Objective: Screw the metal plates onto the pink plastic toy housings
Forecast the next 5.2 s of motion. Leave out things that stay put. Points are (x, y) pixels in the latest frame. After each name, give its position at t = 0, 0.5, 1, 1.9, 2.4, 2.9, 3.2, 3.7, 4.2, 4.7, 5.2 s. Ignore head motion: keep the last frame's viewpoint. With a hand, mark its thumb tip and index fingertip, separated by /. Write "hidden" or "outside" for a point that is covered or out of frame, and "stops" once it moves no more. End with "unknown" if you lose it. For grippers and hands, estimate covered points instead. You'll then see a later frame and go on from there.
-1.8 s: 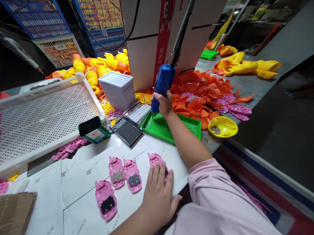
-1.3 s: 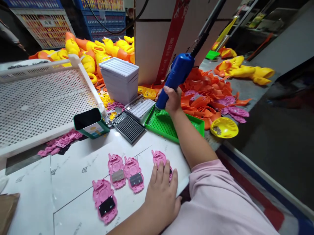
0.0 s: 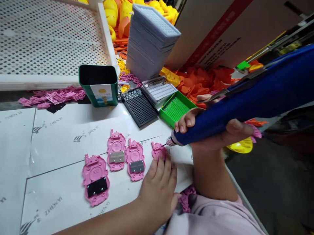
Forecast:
blue electric screwdriver: (245, 104) (234, 115) (232, 119) (245, 51) (240, 57) (258, 52) (297, 72) (266, 109) (274, 122) outside (232, 64)
pink toy housing with dark plate: (160, 159) (160, 158) (159, 159) (161, 156) (163, 157) (163, 156) (163, 157) (163, 157) (162, 158) (185, 175) hidden
left hand: (184, 192)/(174, 166) (183, 193)/(174, 166) (183, 192)/(174, 165) (181, 188)/(176, 164) (180, 187)/(177, 166) (184, 190)/(176, 166) (184, 191)/(176, 166) (182, 191)/(175, 166) (181, 193)/(175, 167) (204, 225)/(203, 192) (164, 185)/(159, 162)
right hand: (236, 123)/(208, 102) (228, 138)/(201, 112) (239, 156)/(202, 111) (238, 46)/(220, 53) (223, 58)/(212, 61) (240, 57)/(222, 59) (276, 82)/(232, 76) (262, 128)/(219, 111) (221, 153)/(199, 118) outside/(282, 81) (223, 63)/(211, 65)

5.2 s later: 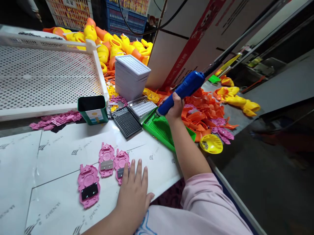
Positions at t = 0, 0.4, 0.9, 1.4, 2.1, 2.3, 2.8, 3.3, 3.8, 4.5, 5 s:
blue electric screwdriver: (182, 92) (181, 93) (184, 92) (184, 89) (179, 89) (178, 88) (186, 87) (179, 90) (182, 89) (179, 120) (176, 122)
pink toy housing with gray plate: (122, 167) (134, 163) (137, 161) stops
left hand: (150, 189)/(146, 168) (159, 190)/(156, 170) (158, 185)/(153, 166) (158, 185)/(153, 167) (159, 184)/(153, 167) (159, 185)/(153, 167) (159, 185)/(153, 168) (159, 185)/(153, 167) (159, 185)/(153, 167) (158, 187)/(154, 166) (159, 188)/(154, 167)
right hand: (175, 92)/(171, 92) (174, 94)/(171, 97) (178, 93)/(173, 97) (177, 90)/(172, 94) (172, 92)/(168, 92) (171, 92)/(168, 92) (180, 89)/(174, 93) (173, 91)/(169, 94) (177, 91)/(171, 95) (176, 129)/(162, 121) (173, 132)/(160, 124)

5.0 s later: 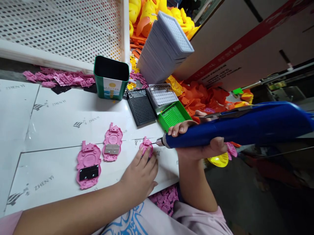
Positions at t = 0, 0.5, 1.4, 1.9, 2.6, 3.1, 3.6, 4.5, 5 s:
blue electric screwdriver: (238, 128) (234, 132) (237, 133) (232, 86) (225, 87) (256, 93) (234, 126) (231, 132) (254, 90)
left hand: (158, 183)/(158, 161) (159, 183)/(157, 161) (159, 181)/(158, 161) (159, 181)/(157, 163) (159, 181)/(157, 162) (158, 182)/(157, 163) (159, 182)/(158, 162) (158, 184)/(159, 164) (145, 194)/(153, 175)
right hand: (223, 139)/(203, 122) (220, 146)/(196, 129) (214, 147)/(190, 127) (224, 84)/(211, 85) (216, 86)/(205, 89) (242, 98)/(220, 91) (219, 137)/(192, 124) (213, 146)/(189, 131) (246, 88)/(230, 86)

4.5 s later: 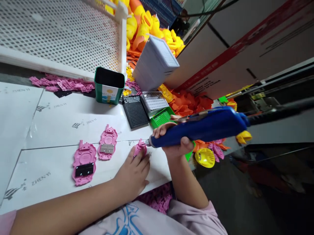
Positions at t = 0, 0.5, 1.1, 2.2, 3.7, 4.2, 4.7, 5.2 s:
blue electric screwdriver: (200, 129) (223, 99) (208, 94) (226, 116) (236, 102) (208, 91) stops
pink toy housing with silver plate: (107, 144) (107, 144) (140, 145) (147, 142) (146, 141) stops
pink toy housing with black plate: (84, 164) (84, 164) (122, 150) (132, 141) stops
left hand: (150, 183)/(151, 165) (137, 190)/(145, 173) (136, 174)/(141, 156) (143, 151)/(147, 147) stops
right hand: (188, 140)/(172, 129) (216, 97)/(207, 95) (201, 89)/(194, 93) (209, 117)/(191, 112) (214, 102)/(201, 98) (201, 86)/(193, 92) (204, 87)/(194, 94) (203, 88)/(193, 94)

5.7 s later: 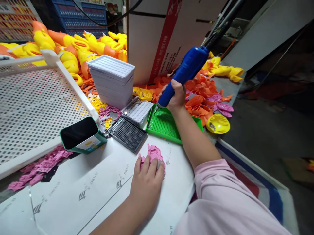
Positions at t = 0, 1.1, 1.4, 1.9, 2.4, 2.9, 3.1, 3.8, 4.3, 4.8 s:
blue electric screwdriver: (184, 76) (190, 114) (188, 112) (205, 75) (181, 80) (177, 79) (183, 78) (209, 118) (212, 126) (200, 117)
pink toy housing with silver plate: (156, 159) (156, 158) (157, 158) (196, 176) hidden hidden hidden hidden hidden hidden
pink toy housing with black plate: (143, 169) (146, 170) (143, 170) (140, 176) (140, 173) (153, 167) stops
left hand: (160, 172)/(161, 164) (161, 171)/(163, 165) (159, 170)/(163, 165) (201, 206)/(201, 188) (158, 185)/(155, 171) (154, 178)/(164, 168) (163, 178)/(164, 167) (154, 174)/(156, 167) stops
right hand: (173, 78)/(170, 83) (170, 137)/(160, 122) (168, 134)/(158, 122) (194, 81)/(184, 87) (174, 82)/(167, 87) (168, 84)/(164, 89) (174, 81)/(168, 86) (196, 132)/(177, 120) (187, 150)/(172, 131) (190, 135)/(171, 127)

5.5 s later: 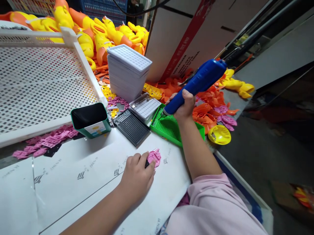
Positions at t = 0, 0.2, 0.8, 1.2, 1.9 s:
blue electric screwdriver: (195, 86) (194, 86) (219, 86) (229, 126) (219, 140)
right hand: (184, 89)/(179, 95) (183, 90)/(178, 95) (207, 92)/(192, 90) (211, 142)/(190, 133) (201, 161)/(183, 136)

